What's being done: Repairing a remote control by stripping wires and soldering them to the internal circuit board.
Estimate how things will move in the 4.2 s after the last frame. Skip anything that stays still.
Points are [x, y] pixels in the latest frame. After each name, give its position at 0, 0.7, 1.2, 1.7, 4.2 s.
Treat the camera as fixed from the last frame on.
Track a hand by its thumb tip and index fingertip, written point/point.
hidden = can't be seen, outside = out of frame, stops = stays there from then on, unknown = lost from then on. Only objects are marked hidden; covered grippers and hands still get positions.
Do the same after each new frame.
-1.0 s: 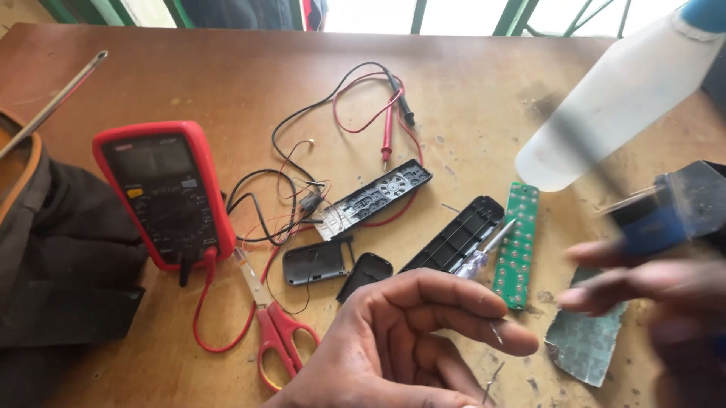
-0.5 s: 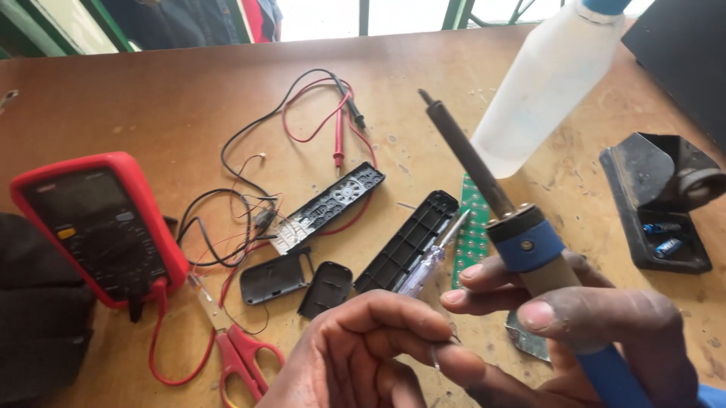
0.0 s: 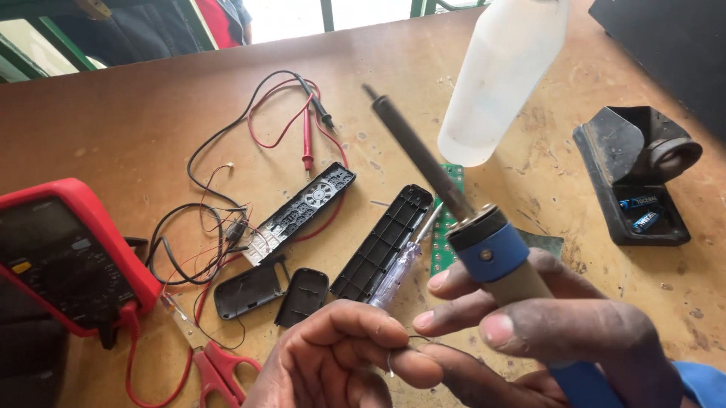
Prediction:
soldering iron with blue handle: [490, 249] [509, 219] [506, 212] [498, 213] [563, 49]
thin piece of solder wire: [411, 339] [403, 296] [408, 286] [406, 288] [383, 333]
left hand: [317, 388]/[399, 334] [396, 400]/[390, 334] [418, 354]/[414, 358] [406, 330]/[387, 354] [378, 367]/[398, 326]
right hand: [466, 401]/[504, 333] [449, 326]/[508, 273] [465, 335]/[497, 261] [475, 341]/[492, 266] [567, 317]/[563, 267]

